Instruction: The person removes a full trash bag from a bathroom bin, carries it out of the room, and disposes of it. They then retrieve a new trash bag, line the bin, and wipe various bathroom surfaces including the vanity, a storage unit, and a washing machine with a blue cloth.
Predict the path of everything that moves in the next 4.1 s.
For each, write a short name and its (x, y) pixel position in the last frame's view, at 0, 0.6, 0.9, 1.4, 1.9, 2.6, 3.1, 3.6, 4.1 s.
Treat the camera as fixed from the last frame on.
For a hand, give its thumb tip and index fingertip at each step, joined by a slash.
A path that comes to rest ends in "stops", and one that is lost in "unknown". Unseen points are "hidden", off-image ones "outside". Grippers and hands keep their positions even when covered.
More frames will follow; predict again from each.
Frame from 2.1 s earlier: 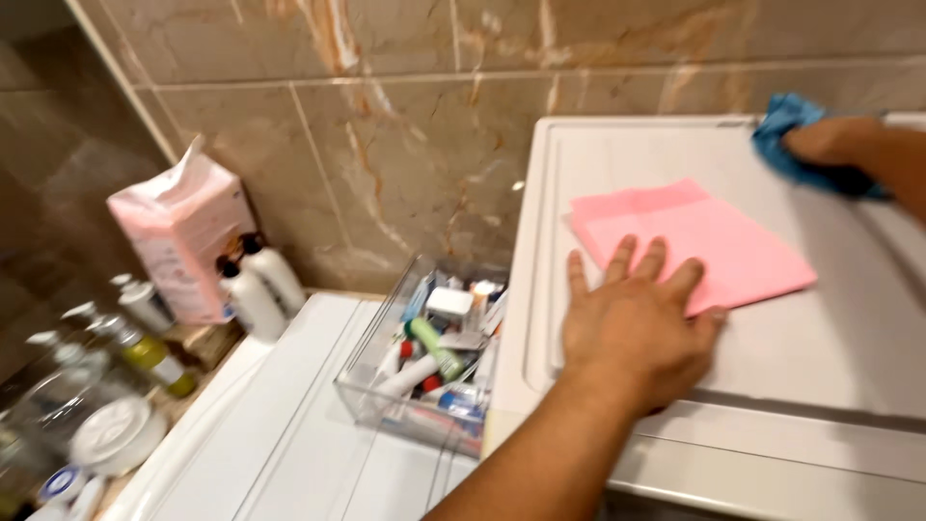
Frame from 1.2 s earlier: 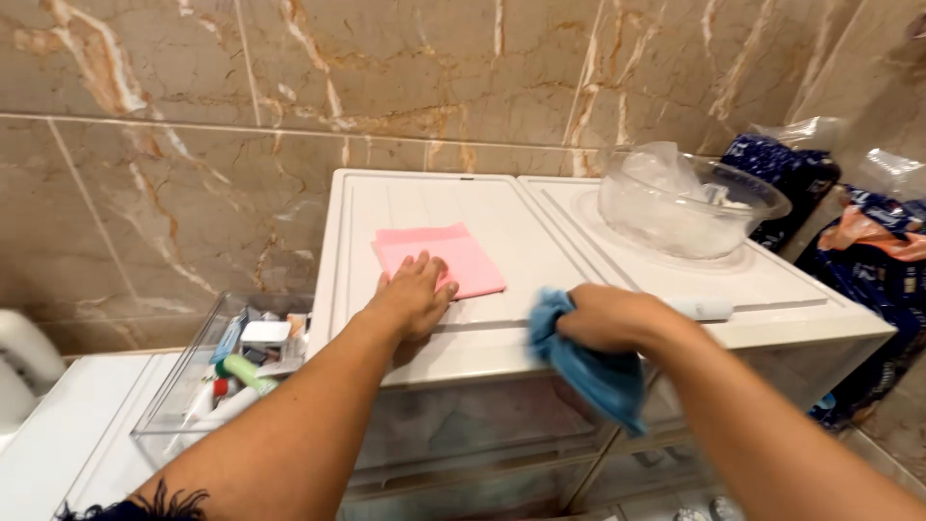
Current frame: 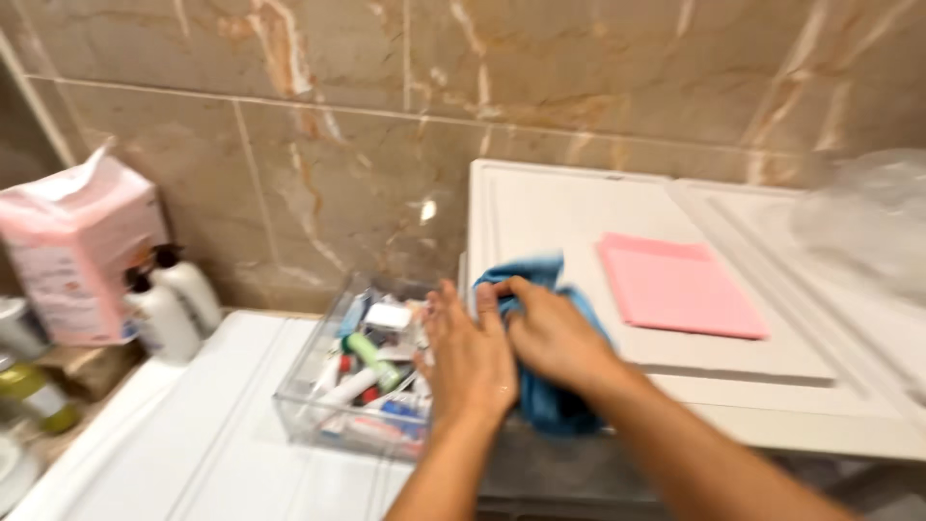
blue cleaning cloth: (547, 347) (493, 176) (511, 174) (509, 259) outside outside outside hidden hidden
left hand: (488, 283)/(439, 278) (527, 281)/(426, 274) (525, 288)/(453, 289) (489, 275)/(421, 276) (598, 264)/(550, 233) outside/(913, 367) outside unknown
right hand: (506, 312)/(503, 298) (483, 152)/(503, 157) (462, 187)/(485, 173) (457, 289)/(462, 255) (843, 494)/(796, 423) outside outside unknown

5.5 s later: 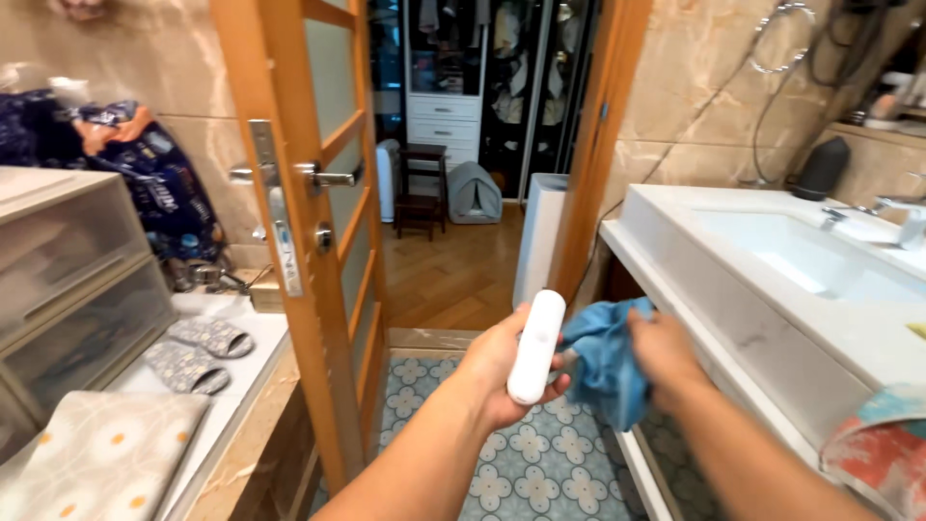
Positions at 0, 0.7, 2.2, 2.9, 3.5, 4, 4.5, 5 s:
blue cleaning cloth: (608, 359) (501, 347) outside outside (52, 192) outside outside outside
white oblong sensor light: (537, 347) hidden outside outside outside stops
left hand: (522, 309)/(547, 328) (493, 301)/(522, 297) outside outside outside outside outside outside
right hand: (613, 303)/(591, 312) (543, 303)/(538, 295) outside outside (54, 200)/(63, 196) outside outside outside

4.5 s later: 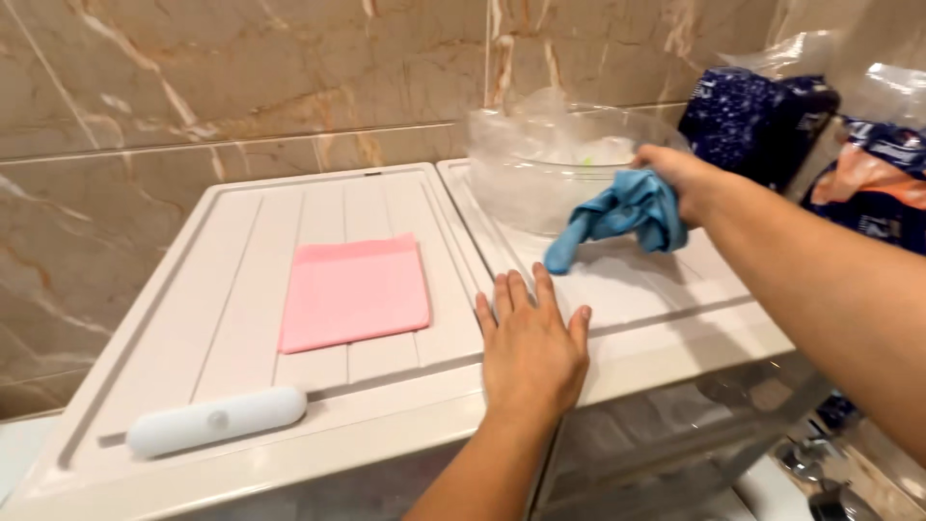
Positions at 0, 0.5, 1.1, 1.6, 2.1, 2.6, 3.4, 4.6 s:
blue cleaning cloth: (625, 214) (508, 207) (562, 324) (590, 263) (550, 180) (638, 198) (763, 338) (635, 332)
clear plastic bowl with bags: (567, 169) (418, 171) (428, 170) stops
left hand: (590, 305)/(536, 259) (589, 305)/(531, 260) (518, 241)/(475, 213) (545, 253)/(501, 225) (544, 255)/(505, 234) (538, 260)/(496, 233) (538, 263)/(498, 234) (532, 257)/(492, 227)
right hand: (633, 158)/(630, 173) (505, 135)/(506, 185) (532, 304)/(534, 292) (563, 239)/(553, 217) (503, 177)/(506, 162) (623, 173)/(644, 158) (717, 292)/(757, 276) (572, 319)/(589, 290)

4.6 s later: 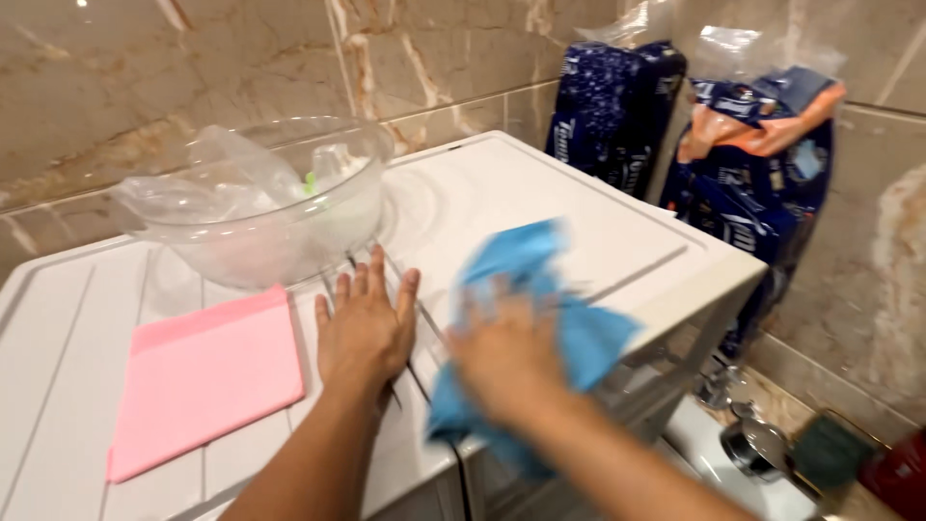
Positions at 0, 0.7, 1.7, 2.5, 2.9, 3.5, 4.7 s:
blue cleaning cloth: (532, 333) (453, 356) (779, 520) (704, 460) outside outside outside
left hand: (411, 282)/(366, 255) (558, 246)/(511, 220) outside/(695, 475) outside/(687, 480) outside/(685, 488) outside outside
right hand: (468, 336)/(483, 298) (528, 406)/(519, 369) (793, 498)/(794, 495) (679, 434)/(689, 413) outside outside outside

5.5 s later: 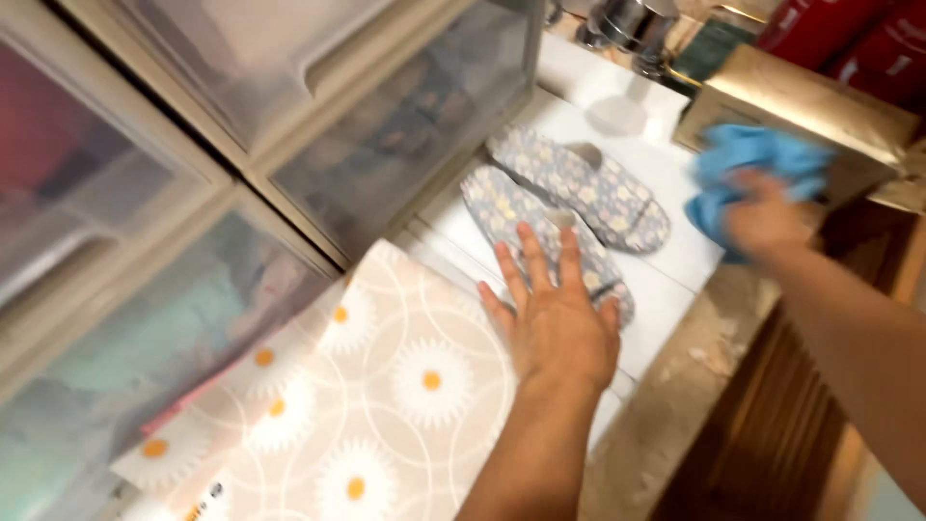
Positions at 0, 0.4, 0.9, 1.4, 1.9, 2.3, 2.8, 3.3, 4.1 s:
blue cleaning cloth: (752, 177) (734, 474) outside (637, 401) outside outside outside outside outside
left hand: (612, 307)/(560, 227) (570, 414)/(521, 330) outside outside outside outside unknown
right hand: (754, 211)/(749, 179) (741, 474)/(754, 445) outside (580, 439)/(583, 383) outside outside outside outside outside

